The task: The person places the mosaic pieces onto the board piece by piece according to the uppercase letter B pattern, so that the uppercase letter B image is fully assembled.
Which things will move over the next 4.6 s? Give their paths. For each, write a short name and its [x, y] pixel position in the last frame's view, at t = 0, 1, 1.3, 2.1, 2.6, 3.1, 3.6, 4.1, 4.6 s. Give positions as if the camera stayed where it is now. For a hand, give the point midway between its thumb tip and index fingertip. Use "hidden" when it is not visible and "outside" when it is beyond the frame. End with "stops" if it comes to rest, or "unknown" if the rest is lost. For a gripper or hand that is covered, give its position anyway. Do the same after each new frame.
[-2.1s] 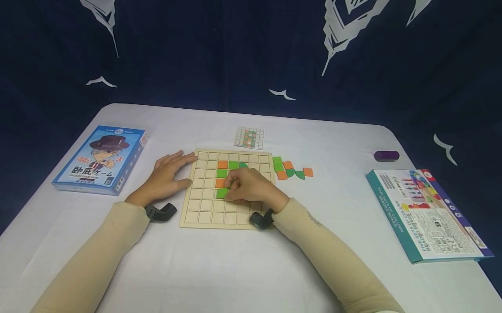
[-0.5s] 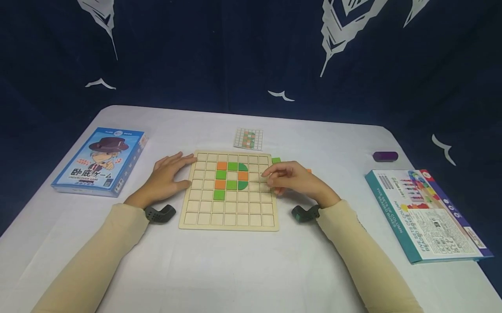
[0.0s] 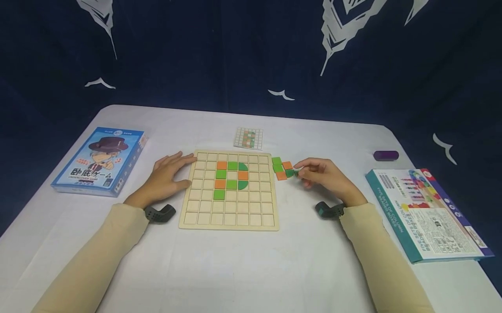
orange square tile: [307, 172] [307, 172] [307, 172] [308, 173] [309, 169] [299, 166] [281, 172] [259, 181] [238, 194]
right hand: [302, 172] [321, 170] [319, 172] [317, 175] [319, 172] [309, 169] [291, 174] [269, 185] [247, 195]

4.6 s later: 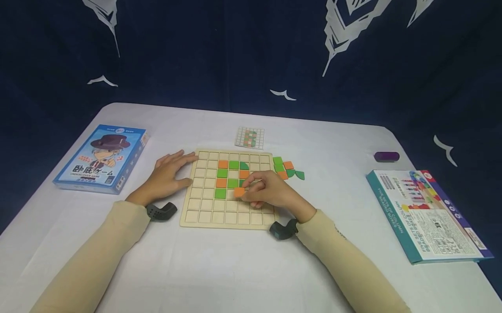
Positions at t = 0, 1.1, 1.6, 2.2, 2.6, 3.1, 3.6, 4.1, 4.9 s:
right hand: [248, 194] [241, 195] [241, 195] [260, 190] [283, 180] [306, 173] [310, 173] [306, 176] [311, 176]

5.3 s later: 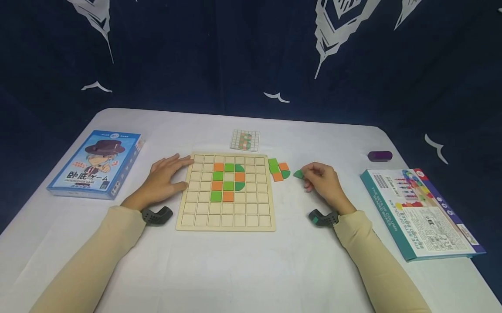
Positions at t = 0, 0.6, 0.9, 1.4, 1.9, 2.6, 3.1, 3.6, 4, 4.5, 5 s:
dark green quarter-circle tile: [298, 174] [292, 170] [291, 170] [290, 169] [293, 170] [278, 174] [265, 181] [252, 189] [243, 194] [239, 196] [239, 196]
right hand: [308, 172] [309, 172] [302, 171] [295, 171] [299, 169] [285, 172] [272, 180] [259, 187] [250, 193] [247, 195] [247, 197]

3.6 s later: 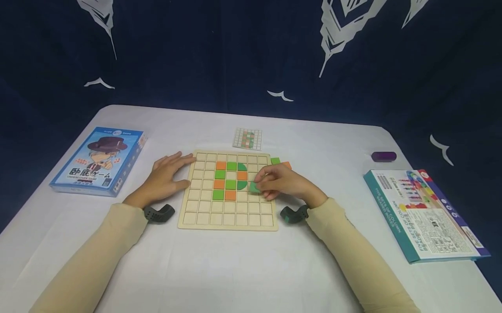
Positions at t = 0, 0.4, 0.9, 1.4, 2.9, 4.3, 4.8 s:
dark green quarter-circle tile: [254, 188] [246, 193] [242, 195] stops
right hand: [261, 187] [253, 192] [249, 194] [250, 196] [302, 159] [297, 167] [296, 163]

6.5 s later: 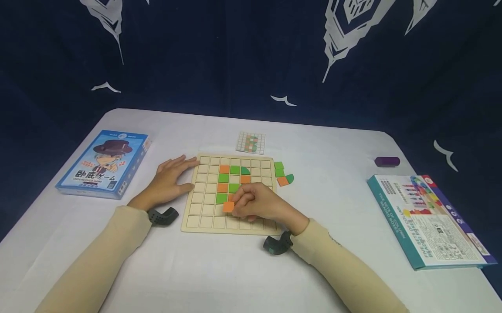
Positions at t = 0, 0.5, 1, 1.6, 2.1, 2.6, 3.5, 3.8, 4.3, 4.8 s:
right hand: [239, 210] [231, 212] [231, 211] [232, 210] [256, 182] [287, 161] [296, 161] [291, 165] stops

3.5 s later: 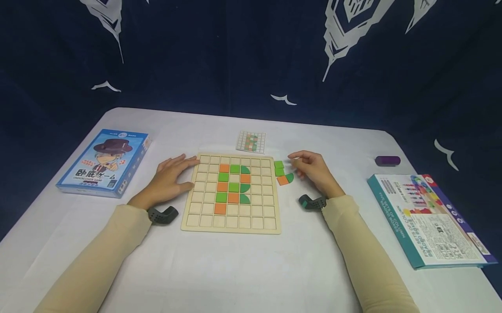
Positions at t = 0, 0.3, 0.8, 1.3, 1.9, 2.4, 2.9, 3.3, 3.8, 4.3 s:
light green square tile: [278, 164] [278, 164] [279, 165] [282, 161] [283, 161] [279, 164] [264, 176] [251, 192] [234, 206] [224, 218]
right hand: [296, 161] [291, 164] [288, 165] [292, 163] [293, 163] [288, 165] [274, 179] [264, 195] [245, 209] [234, 220]

